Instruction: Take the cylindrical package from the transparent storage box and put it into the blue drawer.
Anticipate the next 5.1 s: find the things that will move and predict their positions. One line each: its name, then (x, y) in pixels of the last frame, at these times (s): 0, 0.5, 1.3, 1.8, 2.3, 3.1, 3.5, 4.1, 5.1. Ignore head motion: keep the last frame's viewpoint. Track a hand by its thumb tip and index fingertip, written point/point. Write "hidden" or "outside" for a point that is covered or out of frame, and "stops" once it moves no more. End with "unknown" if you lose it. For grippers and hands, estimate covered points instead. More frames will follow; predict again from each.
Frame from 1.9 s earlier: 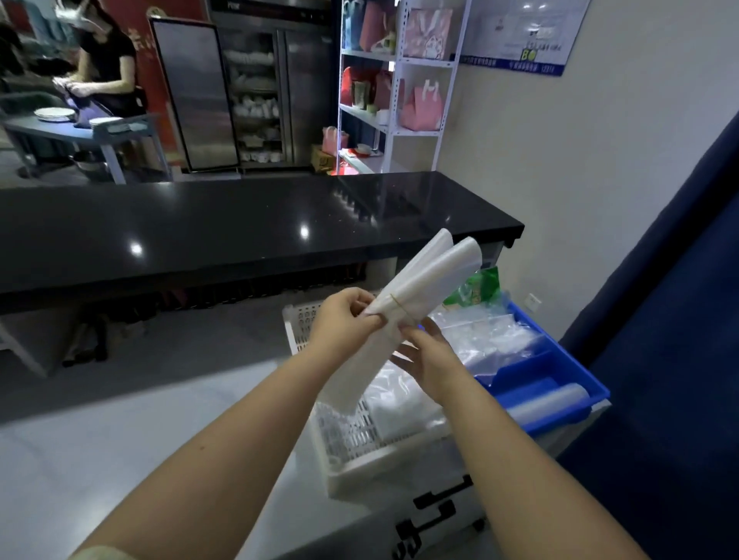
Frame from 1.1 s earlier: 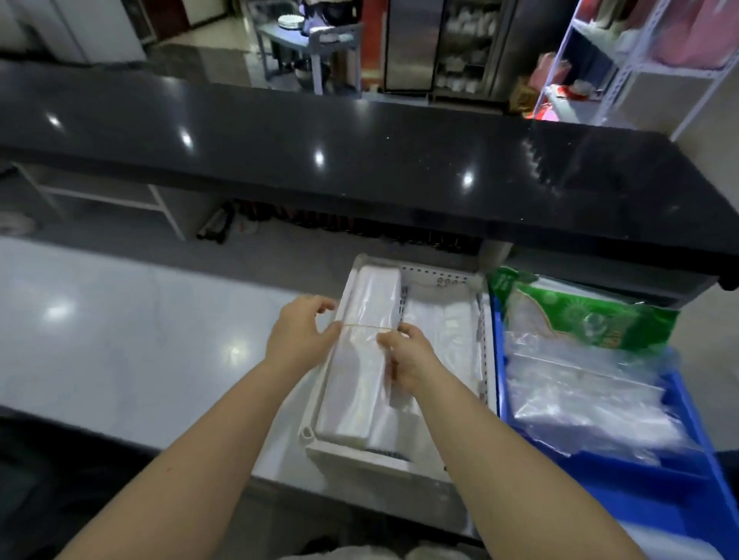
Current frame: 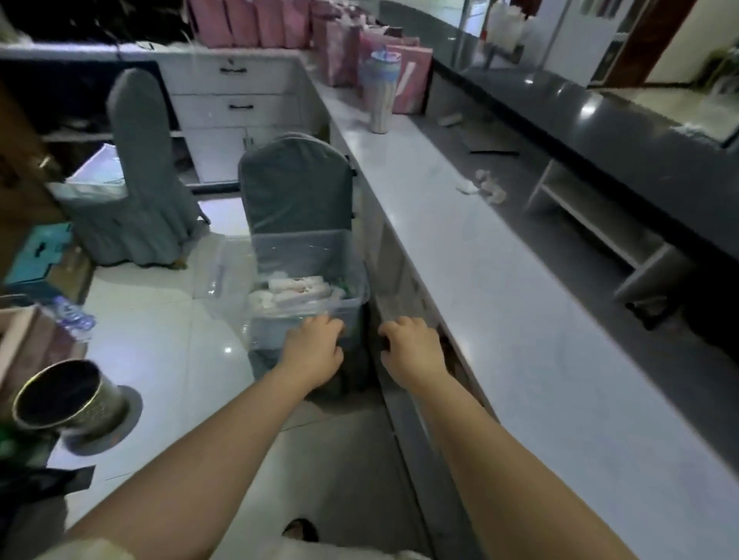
printed cylindrical package: (303, 296) (303, 296) (303, 296) (301, 293) (288, 210) (367, 241) (500, 451) hidden hidden
printed cylindrical package: (335, 297) (335, 297) (335, 297) (324, 311) (306, 246) (342, 289) (429, 510) outside hidden
left hand: (338, 345)/(340, 332) (257, 296)/(261, 285) (277, 292)/(278, 277) (285, 300)/(290, 289) (273, 216)/(278, 201) (346, 243)/(369, 226) (463, 420)/(519, 409) outside unknown
right hand: (388, 347)/(382, 327) (295, 303)/(291, 291) (322, 291)/(308, 290) (326, 309)/(320, 307) (309, 250)/(305, 238) (327, 299)/(344, 278) (397, 530)/(444, 503) outside unknown

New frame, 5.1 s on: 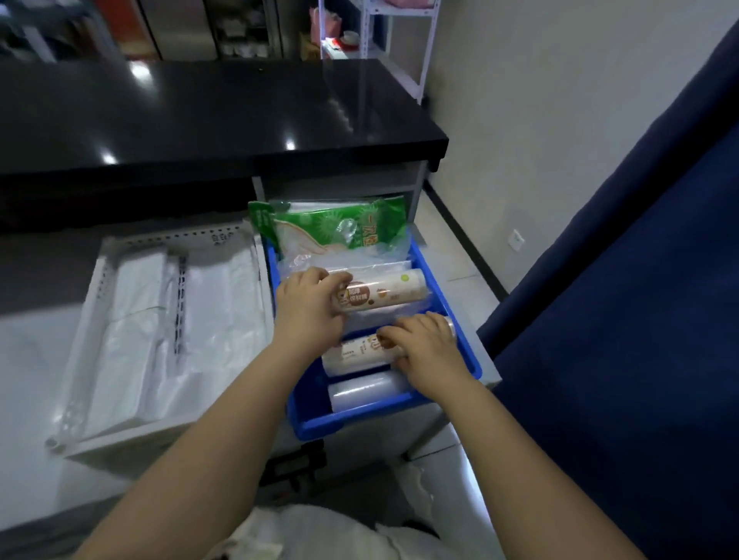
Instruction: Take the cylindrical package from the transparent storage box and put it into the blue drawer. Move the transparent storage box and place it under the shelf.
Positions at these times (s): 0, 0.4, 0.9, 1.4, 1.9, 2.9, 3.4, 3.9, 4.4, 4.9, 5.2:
printed cylindrical package: (372, 291) (363, 311) (319, 325) (310, 325) (423, 372) (376, 430) (376, 430) (376, 430) hidden hidden hidden
printed cylindrical package: (383, 348) (379, 357) (403, 344) (403, 344) hidden hidden hidden hidden hidden hidden hidden
plain translucent plastic roll: (372, 389) (372, 389) (352, 372) (367, 338) (397, 276) (381, 355) stops
left hand: (340, 314)/(345, 277) (322, 348)/(314, 307) (279, 364)/(266, 321) (272, 363)/(253, 322) (376, 387)/(371, 341) (274, 367)/(268, 335) (270, 398)/(260, 367) outside unknown
right hand: (394, 353)/(379, 329) (392, 361)/(369, 343) (350, 401)/(322, 384) (388, 365)/(360, 310) (421, 294)/(396, 245) (370, 376)/(322, 348) (332, 384)/(308, 354) outside unknown

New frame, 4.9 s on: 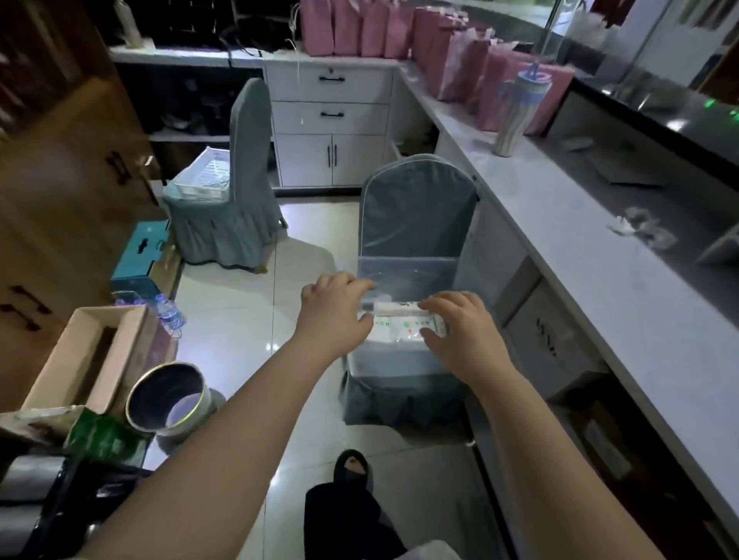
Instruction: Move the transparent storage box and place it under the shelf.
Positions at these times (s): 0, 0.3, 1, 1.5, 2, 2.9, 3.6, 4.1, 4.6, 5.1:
transparent storage box: (404, 314) (404, 314) (404, 314) (407, 317) (407, 321) outside hidden hidden hidden hidden
left hand: (369, 310)/(372, 281) (387, 220)/(394, 202) (416, 246)/(435, 244) (384, 259)/(398, 250) (371, 256)/(399, 268) (356, 398)/(444, 459) unknown
right hand: (424, 332)/(422, 306) (427, 236)/(426, 219) (426, 263)/(442, 261) (384, 327)/(411, 342) (365, 333)/(398, 339) outside unknown

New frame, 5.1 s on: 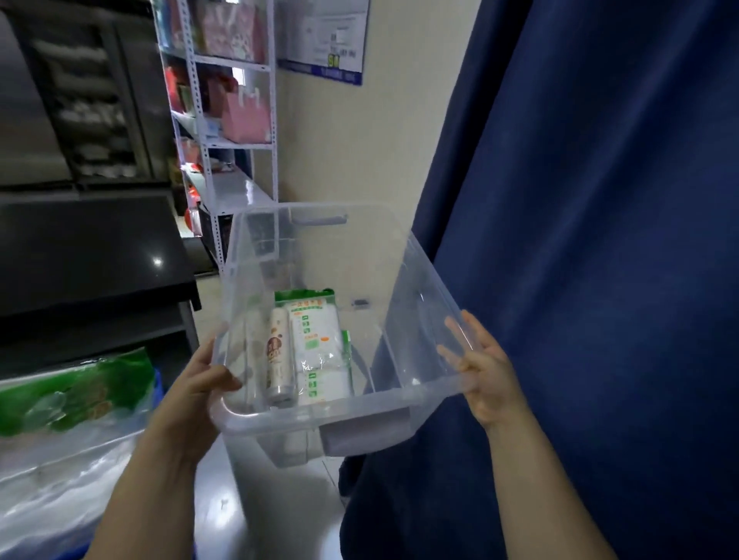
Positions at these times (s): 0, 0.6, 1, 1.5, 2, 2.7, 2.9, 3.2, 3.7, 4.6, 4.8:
transparent storage box: (335, 326) (331, 254) (299, 225) (237, 190) (178, 168) (97, 147) (89, 141) (105, 153) (128, 158) (144, 182) (142, 184)
left hand: (239, 390)/(252, 328) (299, 274)/(295, 242) (284, 237)/(268, 216) (209, 200)/(204, 178) (156, 174)/(148, 158) (74, 144)/(66, 131) (57, 135)/(55, 125) (68, 141)/(70, 133) (89, 141)/(99, 137) (101, 164)/(117, 168) (100, 165)/(117, 168)
right hand: (453, 349)/(461, 310) (405, 261)/(400, 238) (361, 226)/(356, 209) (288, 192)/(286, 179) (225, 166)/(224, 157) (145, 148)/(142, 141) (132, 143)/(131, 136) (132, 151)/(133, 146) (140, 159)/(148, 152) (122, 168)/(140, 168) (118, 173)/(137, 171)

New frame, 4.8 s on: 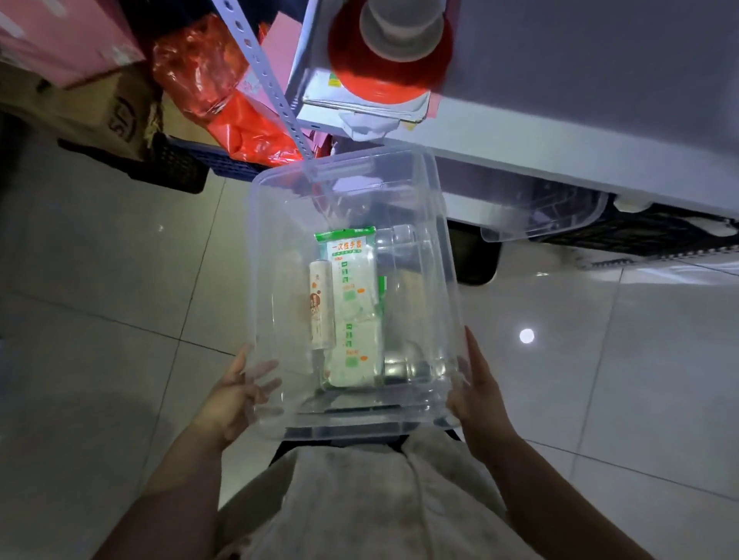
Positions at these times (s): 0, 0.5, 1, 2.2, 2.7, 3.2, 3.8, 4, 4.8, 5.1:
transparent storage box: (352, 294) (379, 263) (391, 250) (386, 193) stops
transparent box lid: (543, 210) (543, 210) (543, 210) (543, 210) (543, 210) (561, 198) (481, 199) (478, 199) (492, 231) (488, 235)
left hand: (261, 401)/(260, 344) (283, 338)/(290, 289) (293, 291)/(306, 243) (336, 206)/(340, 176) (544, 228)/(551, 206) (601, 221)/(559, 187) (508, 231)/(528, 195) (506, 237)/(519, 198) (461, 250)/(477, 216) (422, 260)/(426, 220)
right hand: (447, 395)/(461, 332) (444, 346)/(462, 296) (440, 322)/(462, 290) (475, 262)/(485, 255) (575, 278)/(565, 277) (546, 261)/(528, 254) (484, 243)/(477, 238) (484, 239)/(475, 236) (519, 292)/(530, 281) (533, 305)/(549, 292)

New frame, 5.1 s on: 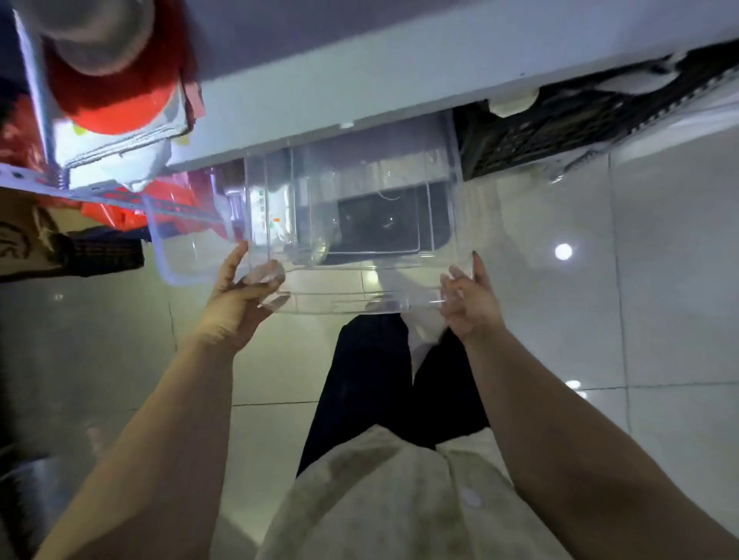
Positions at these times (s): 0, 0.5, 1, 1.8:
transparent box lid: (352, 219) (255, 219) (224, 217) (232, 218)
left hand: (273, 291)/(252, 244) (191, 294)/(170, 257) (165, 260)/(144, 226) (171, 268)/(168, 263)
right hand: (446, 279)/(466, 252) (343, 262)/(364, 225) (298, 239)/(316, 207) (323, 239)/(317, 245)

